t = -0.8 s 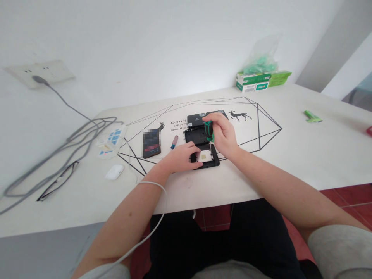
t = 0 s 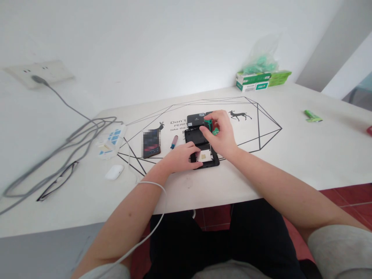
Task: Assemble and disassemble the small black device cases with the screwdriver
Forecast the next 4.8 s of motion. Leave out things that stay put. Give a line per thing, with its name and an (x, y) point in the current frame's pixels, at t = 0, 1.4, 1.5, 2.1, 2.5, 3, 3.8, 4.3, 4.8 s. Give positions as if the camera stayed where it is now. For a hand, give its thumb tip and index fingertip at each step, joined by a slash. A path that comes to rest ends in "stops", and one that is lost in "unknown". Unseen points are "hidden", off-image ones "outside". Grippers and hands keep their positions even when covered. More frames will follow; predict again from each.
green and black screwdriver: (210, 129) (212, 127) (213, 127) (208, 128) (229, 111) hidden hidden (247, 137) (247, 137)
small silver metal plate: (205, 156) (205, 156) (205, 156) (205, 156) (205, 156) (205, 156) (205, 156) (202, 156) (214, 144)
left hand: (201, 164)/(198, 158) (201, 164)/(199, 158) (201, 164)/(198, 158) (198, 150)/(196, 155) (182, 142)/(185, 142) (182, 143)/(185, 139) (199, 150)/(196, 144) (190, 145)/(189, 145) (191, 145)/(189, 144)
right hand: (203, 128)/(205, 119) (206, 123)/(209, 116) (207, 121)/(210, 115) (210, 120)/(216, 109) (224, 110)/(224, 105) (235, 125)/(237, 122) (223, 129)/(222, 124) (201, 160)/(198, 156) (211, 149)/(207, 144)

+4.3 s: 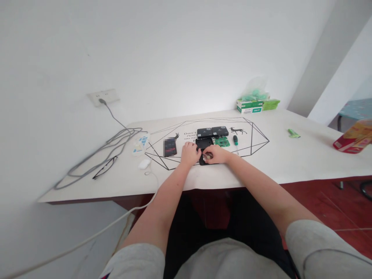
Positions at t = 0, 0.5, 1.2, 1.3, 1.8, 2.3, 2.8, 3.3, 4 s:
small silver metal plate: (208, 157) (217, 148) hidden hidden hidden hidden hidden hidden hidden
right hand: (207, 161)/(205, 157) (214, 152)/(212, 149) (224, 149)/(222, 147) (227, 147)/(225, 144) (227, 146)/(225, 145) (226, 144)/(226, 144) (226, 147)/(227, 145) (227, 146)/(227, 146) (222, 147)/(221, 146)

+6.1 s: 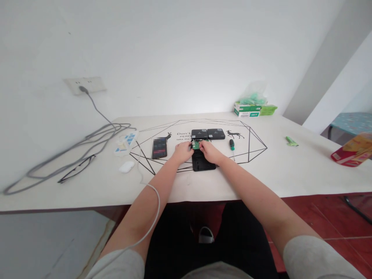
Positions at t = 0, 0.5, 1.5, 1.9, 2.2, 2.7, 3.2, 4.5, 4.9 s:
right hand: (202, 148)/(200, 149) (202, 149)/(199, 150) (199, 150)/(197, 150) (199, 149)/(200, 148) (201, 149)/(203, 149) (203, 149)/(205, 148) (206, 149)/(207, 147) stops

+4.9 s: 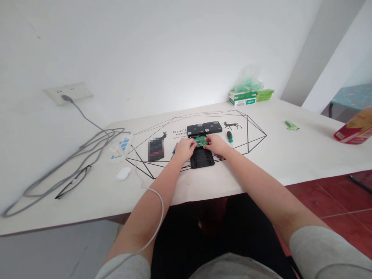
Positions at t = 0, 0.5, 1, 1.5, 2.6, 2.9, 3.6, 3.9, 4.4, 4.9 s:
small silver metal plate: (220, 157) (220, 157) (220, 157) (220, 157) (220, 157) (220, 157) (221, 156) (221, 156) (218, 152) (214, 143)
left hand: (196, 144)/(196, 146) (196, 143)/(196, 145) (196, 143)/(196, 146) (197, 143)/(197, 145) (195, 145)/(194, 148) (192, 148)/(195, 149) (178, 146)/(181, 145) (180, 146)/(182, 146) stops
right hand: (205, 147)/(206, 143) (205, 146)/(206, 141) (205, 142)/(207, 144) (205, 143)/(208, 146) (204, 145)/(205, 146) (205, 146)/(205, 146) (219, 162)/(220, 152) (220, 163)/(219, 151) (218, 159)/(217, 149) (215, 149)/(210, 142)

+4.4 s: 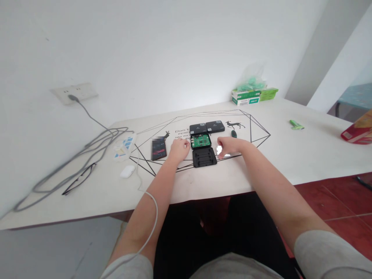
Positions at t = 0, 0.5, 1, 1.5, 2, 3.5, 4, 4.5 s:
green and black screwdriver: (234, 135) (234, 135) (234, 135) (234, 135) (234, 135) (211, 132) (208, 132) (207, 133)
small silver metal plate: (221, 151) (217, 142) (202, 156) stops
left hand: (187, 145)/(189, 146) (185, 144)/(187, 146) (181, 147)/(183, 147) (180, 148)/(184, 148) (179, 148)/(182, 148) (197, 148)/(199, 147) (199, 150)/(198, 150) (199, 150)/(197, 150)
right hand: (221, 158)/(220, 148) (217, 148)/(213, 141) (203, 162)/(200, 156) (202, 163)/(201, 158) (203, 162)/(201, 158) (212, 127)/(216, 118) (211, 128)/(216, 119) (210, 129)/(215, 121)

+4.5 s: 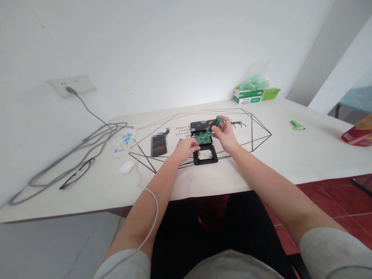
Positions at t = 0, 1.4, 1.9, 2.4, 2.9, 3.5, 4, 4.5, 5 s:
green and black screwdriver: (210, 130) (191, 129) (197, 131) stops
left hand: (199, 148)/(198, 148) (197, 151)/(198, 151) (196, 151)/(198, 153) (196, 152)/(199, 153) (185, 141)/(188, 142) (183, 143)/(184, 144) (184, 147)/(187, 147) (184, 147)/(188, 147) (185, 147)/(188, 150)
right hand: (212, 126)/(217, 118) (190, 133)/(183, 122) (194, 133)/(193, 120) (199, 132)/(194, 123) (197, 132)/(195, 124) (199, 129)/(196, 122) (198, 131)/(198, 124) (197, 132)/(198, 124) (194, 133)/(195, 124)

